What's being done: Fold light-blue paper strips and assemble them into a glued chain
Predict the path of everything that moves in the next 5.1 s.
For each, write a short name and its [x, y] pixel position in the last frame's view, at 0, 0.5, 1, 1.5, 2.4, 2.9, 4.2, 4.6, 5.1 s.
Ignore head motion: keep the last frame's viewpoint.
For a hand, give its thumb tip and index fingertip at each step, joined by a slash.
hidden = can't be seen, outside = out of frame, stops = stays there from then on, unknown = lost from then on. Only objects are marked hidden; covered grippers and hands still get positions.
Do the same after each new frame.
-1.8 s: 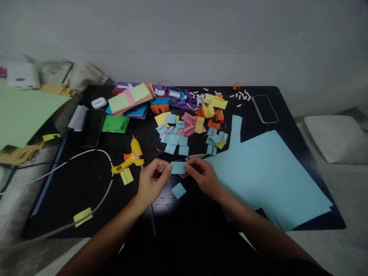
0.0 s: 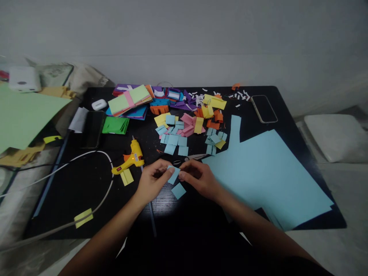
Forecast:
small folded light-blue paper piece: [173, 174] [177, 181] [179, 170] [179, 166] [180, 172] [182, 175] [179, 176] [175, 175] [174, 174]
left hand: [175, 169]/[173, 172] [175, 177]/[176, 181] [170, 168]/[172, 165] [178, 174]/[178, 165] [178, 174]/[181, 168] [178, 176]/[181, 174] [176, 174]/[182, 173] [175, 173]/[181, 170] [175, 172]/[180, 170]
right hand: [178, 173]/[180, 173] [179, 182]/[179, 182] [183, 164]/[185, 165] [182, 167]/[181, 158] [182, 167]/[184, 167] [182, 169]/[184, 165] [181, 170]/[184, 168] [180, 171]/[180, 165] [180, 171]/[183, 166]

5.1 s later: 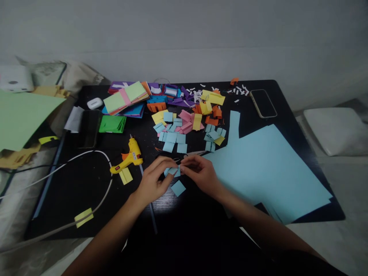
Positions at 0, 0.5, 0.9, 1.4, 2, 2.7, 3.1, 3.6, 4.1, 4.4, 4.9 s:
left hand: [173, 170]/[178, 168] [173, 170]/[176, 167] [173, 169]/[174, 167] [172, 169]/[174, 166] [172, 167]/[174, 166] [173, 170]/[175, 166] [172, 167]/[176, 168] [175, 171]/[175, 167] [173, 170]/[176, 165] [171, 166]/[171, 161] [170, 166]/[170, 159]
right hand: [179, 168]/[182, 164] [177, 171]/[180, 166] [177, 171]/[180, 167] [175, 173]/[180, 168] [176, 171]/[180, 167] [177, 170]/[177, 166] [178, 168]/[181, 166] [178, 169]/[181, 165] [178, 170]/[182, 165] [177, 173]/[177, 170] [174, 175]/[179, 170]

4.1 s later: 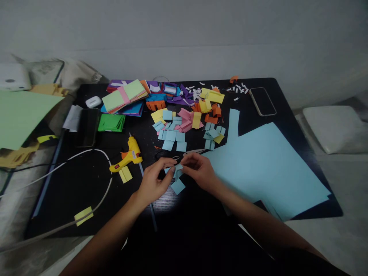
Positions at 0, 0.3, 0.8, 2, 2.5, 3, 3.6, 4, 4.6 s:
small folded light-blue paper piece: [175, 171] [172, 168] [172, 165] [175, 161] [175, 161] [175, 160] [173, 159] [172, 161] [178, 157]
left hand: [173, 168]/[176, 163] [171, 165]/[171, 160] [170, 165]/[170, 158] [174, 166]/[177, 166] [175, 169]/[180, 168] [172, 166]/[174, 163] [169, 165]/[168, 159] [169, 166]/[171, 160] [176, 168]/[175, 169]
right hand: [178, 169]/[182, 163] [177, 171]/[177, 168] [174, 173]/[179, 169] [179, 167]/[185, 160] [179, 166]/[186, 159] [180, 164]/[187, 162] [180, 169]/[171, 164] [179, 168]/[174, 164] [184, 162]/[182, 163]

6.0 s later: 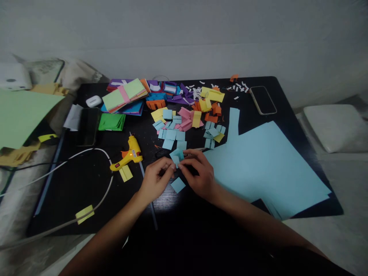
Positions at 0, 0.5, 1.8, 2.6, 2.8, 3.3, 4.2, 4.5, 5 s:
left hand: [174, 165]/[174, 172] [174, 165]/[174, 171] [173, 164]/[175, 159] [172, 164]/[174, 160] [173, 164]/[175, 159] [175, 165]/[177, 159] [174, 163]/[170, 159] stops
right hand: [182, 165]/[180, 165] [181, 165]/[178, 166] [178, 166]/[181, 151] [177, 164]/[180, 159] [176, 165]/[180, 159] [177, 162]/[183, 154] [181, 166]/[176, 166] stops

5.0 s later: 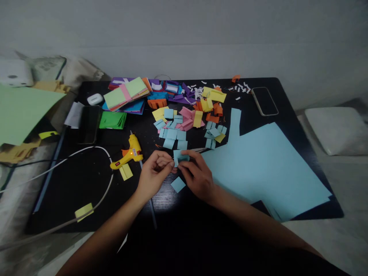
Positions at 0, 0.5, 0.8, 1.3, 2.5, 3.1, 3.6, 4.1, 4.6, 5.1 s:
left hand: [176, 162]/[170, 160] [174, 161]/[169, 159] [177, 165]/[173, 159] [175, 163]/[174, 157] [176, 164]/[174, 166] [173, 163]/[172, 169] [174, 163]/[175, 168] [175, 161]/[174, 166] [176, 162]/[174, 166] [174, 164]/[171, 168]
right hand: [182, 167]/[176, 166] [182, 168]/[173, 165] [183, 167]/[173, 166] [178, 164]/[184, 148] [178, 162]/[187, 157] [179, 168]/[178, 164] [182, 165]/[176, 165] [183, 166]/[173, 165] [183, 166]/[175, 167] [179, 163]/[182, 153]

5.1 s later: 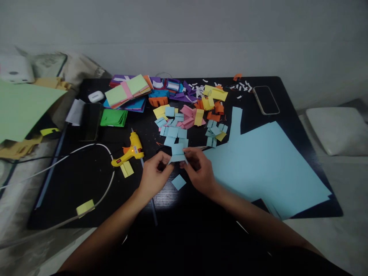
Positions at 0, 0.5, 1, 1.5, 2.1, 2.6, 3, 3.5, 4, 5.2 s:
small folded light-blue paper piece: [178, 154] [178, 156] [177, 157] [179, 163] [178, 159] [178, 161] [177, 164] [176, 165] [177, 165] [182, 154]
left hand: [175, 162]/[171, 166] [175, 163]/[176, 157] [174, 163]/[173, 158] [174, 176]/[178, 165] [175, 165]/[169, 157] [176, 161]/[176, 163] [177, 163]/[171, 169] [177, 165]/[172, 172] [177, 166]/[172, 172] [170, 155]/[171, 157]
right hand: [180, 161]/[183, 151] [179, 161]/[181, 158] [178, 164]/[181, 159] [187, 170]/[185, 163] [180, 161]/[182, 153] [176, 166]/[181, 159] [176, 169]/[182, 165] [176, 169]/[181, 167] [179, 165]/[180, 168] [184, 155]/[188, 157]

